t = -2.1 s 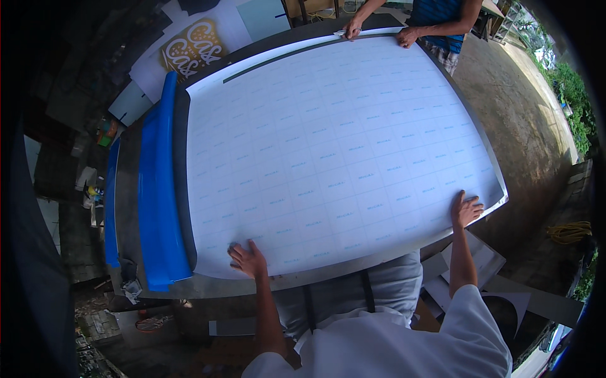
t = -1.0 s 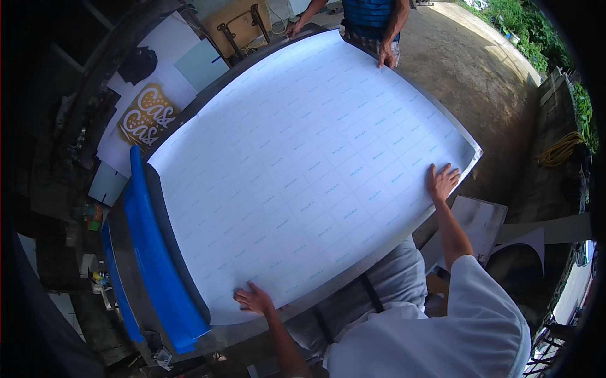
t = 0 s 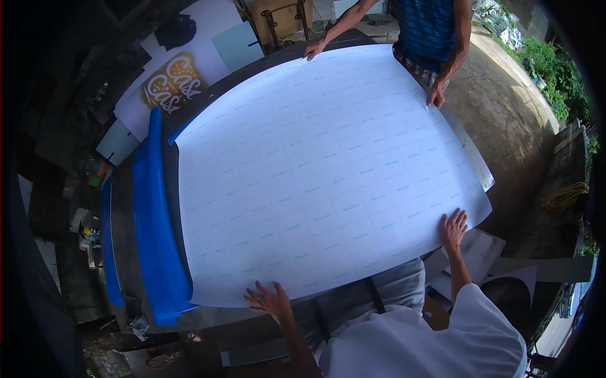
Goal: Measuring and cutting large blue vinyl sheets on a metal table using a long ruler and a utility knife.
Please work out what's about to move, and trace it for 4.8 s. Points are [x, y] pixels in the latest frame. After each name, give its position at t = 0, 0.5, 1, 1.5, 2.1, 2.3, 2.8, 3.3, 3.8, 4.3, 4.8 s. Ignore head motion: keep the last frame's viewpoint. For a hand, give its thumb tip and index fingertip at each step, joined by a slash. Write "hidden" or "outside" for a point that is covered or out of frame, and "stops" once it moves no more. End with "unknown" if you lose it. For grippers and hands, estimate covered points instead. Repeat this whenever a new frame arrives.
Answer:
large blue vinyl sheet with white backing: [322, 175] [331, 148] [334, 143] [333, 164] [323, 171] [329, 173] [334, 176] [341, 180] [346, 176] stops
left hand: [276, 285]/[256, 283] [292, 274]/[271, 267] [331, 263]/[317, 251] [317, 269]/[300, 260] [290, 278]/[274, 271] [286, 279]/[272, 271] [277, 275]/[263, 268] [273, 274]/[258, 269] [271, 275]/[257, 270] unknown
right hand: [445, 216]/[460, 209] [417, 233]/[432, 224] [334, 260]/[340, 240] [310, 291]/[303, 281] [372, 211]/[377, 193] [373, 217]/[378, 199] unknown

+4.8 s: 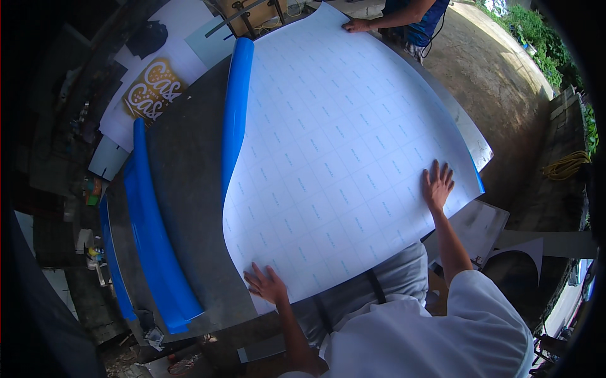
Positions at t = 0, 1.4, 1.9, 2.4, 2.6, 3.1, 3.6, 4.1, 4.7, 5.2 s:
large blue vinyl sheet with white backing: [339, 151] hidden [317, 150] [320, 149] [320, 148] [326, 145] [333, 146] [336, 148] stops

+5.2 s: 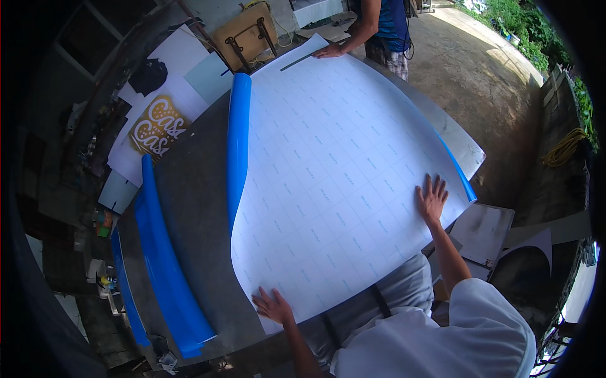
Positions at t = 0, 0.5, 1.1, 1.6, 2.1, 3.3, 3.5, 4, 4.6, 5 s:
large blue vinyl sheet with white backing: [333, 175] [338, 176] [346, 180] [343, 180] [344, 177] [342, 177] [342, 179] [344, 174] [341, 179] [341, 180]

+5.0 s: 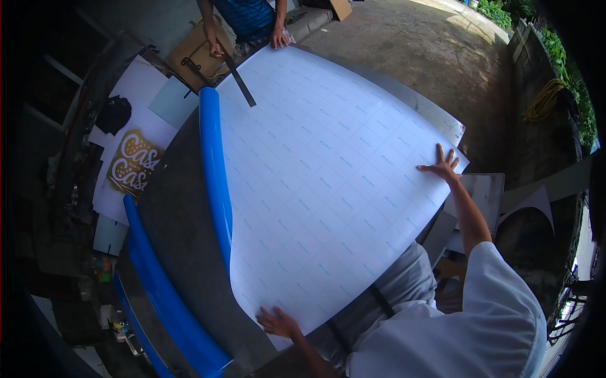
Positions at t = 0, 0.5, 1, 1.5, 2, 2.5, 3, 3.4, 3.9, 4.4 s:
large blue vinyl sheet with white backing: [320, 182] [315, 182] [319, 181] [317, 184] [321, 184] [321, 187] [313, 193] [343, 180] [340, 184] [337, 181]
left hand: [274, 308]/[260, 309] [276, 308]/[262, 309] [279, 308]/[264, 310] [280, 308]/[265, 310] [298, 294]/[280, 298] [295, 295]/[278, 299] [293, 295]/[276, 295] [290, 292]/[273, 292] [269, 303]/[247, 302] [263, 306]/[239, 306]

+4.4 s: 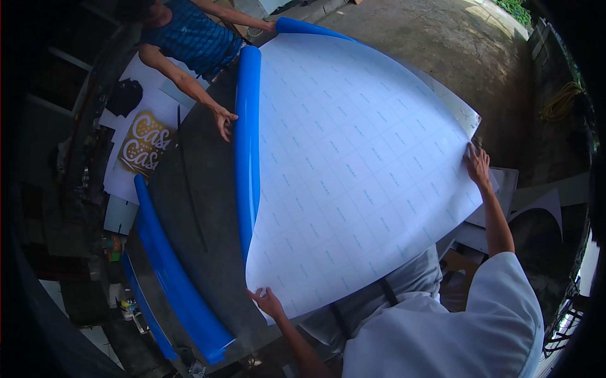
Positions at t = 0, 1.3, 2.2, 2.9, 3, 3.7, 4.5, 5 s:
large blue vinyl sheet with white backing: [346, 165] [231, 199] [229, 213] [234, 211] [235, 204] [259, 186] [274, 192] [271, 198]
left hand: [267, 289]/[244, 288] [327, 268]/[302, 261] [301, 290]/[299, 284] [303, 289]/[299, 293] [300, 283]/[299, 288] [292, 281]/[292, 288] [283, 286]/[284, 289] [287, 288]/[289, 291]
right hand: [466, 157]/[470, 143] [333, 282]/[326, 276] [301, 286]/[292, 281] [365, 173]/[366, 157] [377, 170]/[378, 137] unknown

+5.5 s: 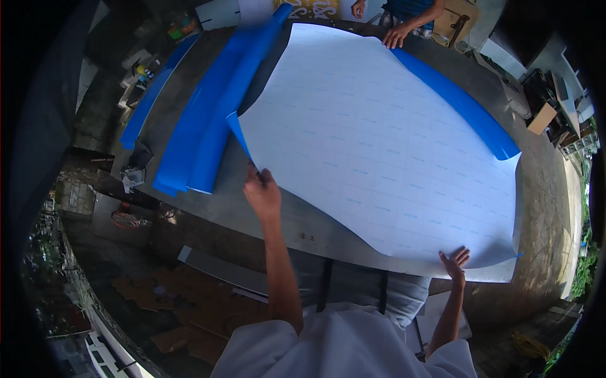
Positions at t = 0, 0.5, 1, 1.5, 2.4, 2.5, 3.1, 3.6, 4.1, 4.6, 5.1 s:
large blue vinyl sheet with white backing: [379, 146] [417, 129] [431, 115] [415, 129] [442, 157] [449, 157] [420, 177] [406, 174] [392, 161] [371, 151] [376, 136]
left hand: [264, 172]/[256, 158] [440, 182]/[437, 142] [368, 157]/[348, 127] [253, 166]/[249, 167] [354, 204]/[352, 197] [362, 209]/[360, 204] [380, 258]/[380, 252] [360, 285]/[358, 276] [372, 266]/[365, 261] [382, 253]/[377, 248] [397, 236]/[393, 229]
right hand: [438, 252]/[465, 247] [448, 243]/[469, 237] [453, 244]/[477, 243] [474, 246]/[487, 231] [423, 202]/[430, 191] [425, 209]/[435, 196] [420, 290]/[428, 290] [440, 319]/[447, 315] [470, 278]/[475, 276] [484, 215]/[490, 215] [503, 178]/[505, 178]

